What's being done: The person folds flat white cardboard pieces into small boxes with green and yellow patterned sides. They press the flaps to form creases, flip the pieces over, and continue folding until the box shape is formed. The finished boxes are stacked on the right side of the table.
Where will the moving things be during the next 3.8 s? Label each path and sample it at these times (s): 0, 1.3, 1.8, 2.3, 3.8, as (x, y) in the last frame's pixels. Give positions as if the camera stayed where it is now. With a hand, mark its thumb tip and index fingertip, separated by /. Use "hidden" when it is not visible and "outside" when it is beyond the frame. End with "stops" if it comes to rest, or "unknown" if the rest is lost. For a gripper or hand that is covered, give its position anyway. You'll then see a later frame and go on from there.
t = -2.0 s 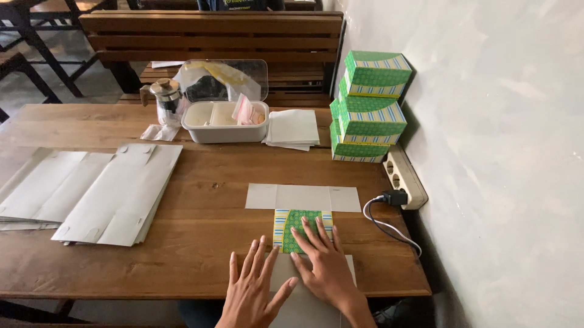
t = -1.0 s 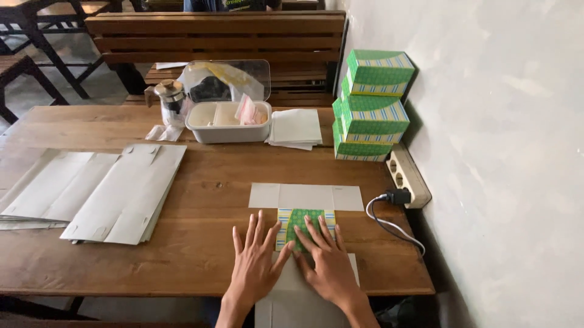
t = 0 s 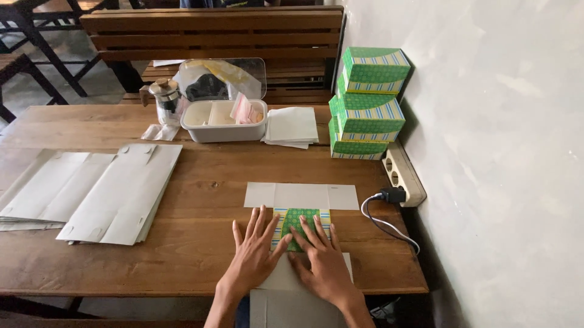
green patterned cardboard box blank: (300, 249) (299, 249) (296, 248) (278, 246) (285, 253)
left hand: (289, 239)/(279, 214) (287, 270)/(277, 243) (272, 271)/(273, 258) (197, 246)/(232, 227) (296, 257)/(286, 229)
right hand: (288, 255)/(289, 226) (289, 252)/(295, 223) (286, 225)/(301, 217) (267, 218)/(264, 218) (327, 226)/(319, 237)

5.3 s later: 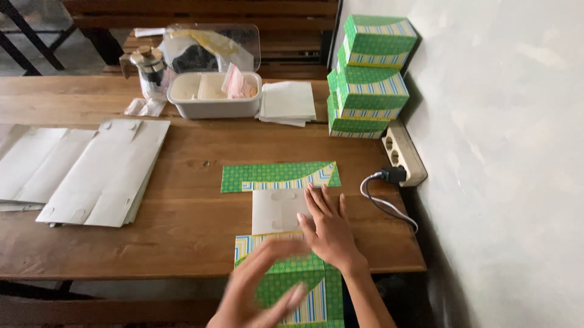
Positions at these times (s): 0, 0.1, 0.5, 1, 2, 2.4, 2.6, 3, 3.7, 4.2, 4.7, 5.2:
green patterned cardboard box blank: (285, 234) (285, 234) (284, 232) (283, 233) (285, 236) (285, 229) (285, 218) stops
left hand: (297, 275)/(286, 260) (287, 279)/(275, 278) unknown
right hand: (299, 216)/(306, 188) (299, 216)/(306, 188) (299, 215)/(305, 187) (298, 216)/(305, 188) (309, 241)/(307, 213) (305, 214)/(306, 190) (303, 207)/(306, 185) unknown

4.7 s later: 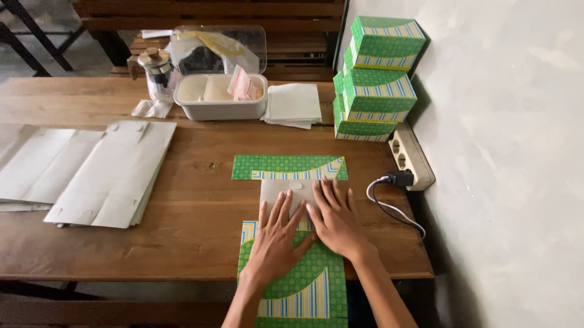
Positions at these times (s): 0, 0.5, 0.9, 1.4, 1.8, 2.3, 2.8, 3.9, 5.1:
left hand: (316, 235)/(306, 201) (316, 237)/(305, 203) (317, 240)/(305, 206) (316, 241)/(306, 205) (316, 240)/(305, 205) (311, 240)/(306, 205) (317, 242)/(306, 205) (314, 241)/(306, 205) (286, 247)/(267, 213)
right hand: (307, 207)/(314, 181) (321, 241)/(317, 216) (319, 239)/(318, 212) (311, 203)/(310, 184) (318, 236)/(316, 210) (312, 233)/(316, 209) (303, 200)/(315, 180) (313, 232)/(317, 206) (284, 227)/(280, 202)

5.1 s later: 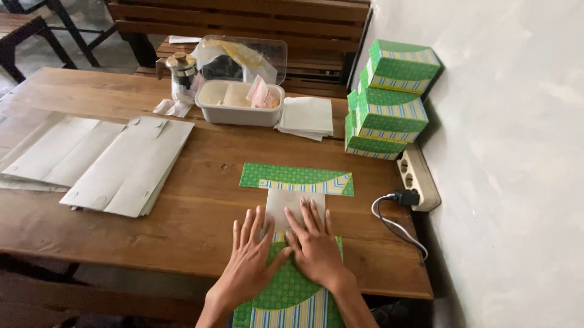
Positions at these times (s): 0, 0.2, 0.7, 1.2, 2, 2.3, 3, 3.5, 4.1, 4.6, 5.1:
left hand: (287, 252)/(272, 217) (282, 260)/(269, 224) (282, 226)/(271, 196) (283, 214)/(271, 187) (283, 227)/(272, 199) (284, 209)/(272, 183) (282, 256)/(272, 222) (282, 222)/(274, 193) (281, 236)/(271, 205) (277, 259)/(261, 220) (265, 212)/(263, 221)
right hand: (288, 233)/(286, 208) (286, 233)/(285, 207) (284, 233)/(285, 209) (286, 233)/(283, 209) (284, 233)/(285, 208) (285, 233)/(284, 207) (287, 235)/(286, 209) (284, 237)/(286, 210) (284, 236)/(287, 210) (289, 233)/(292, 207) (339, 211)/(348, 191)

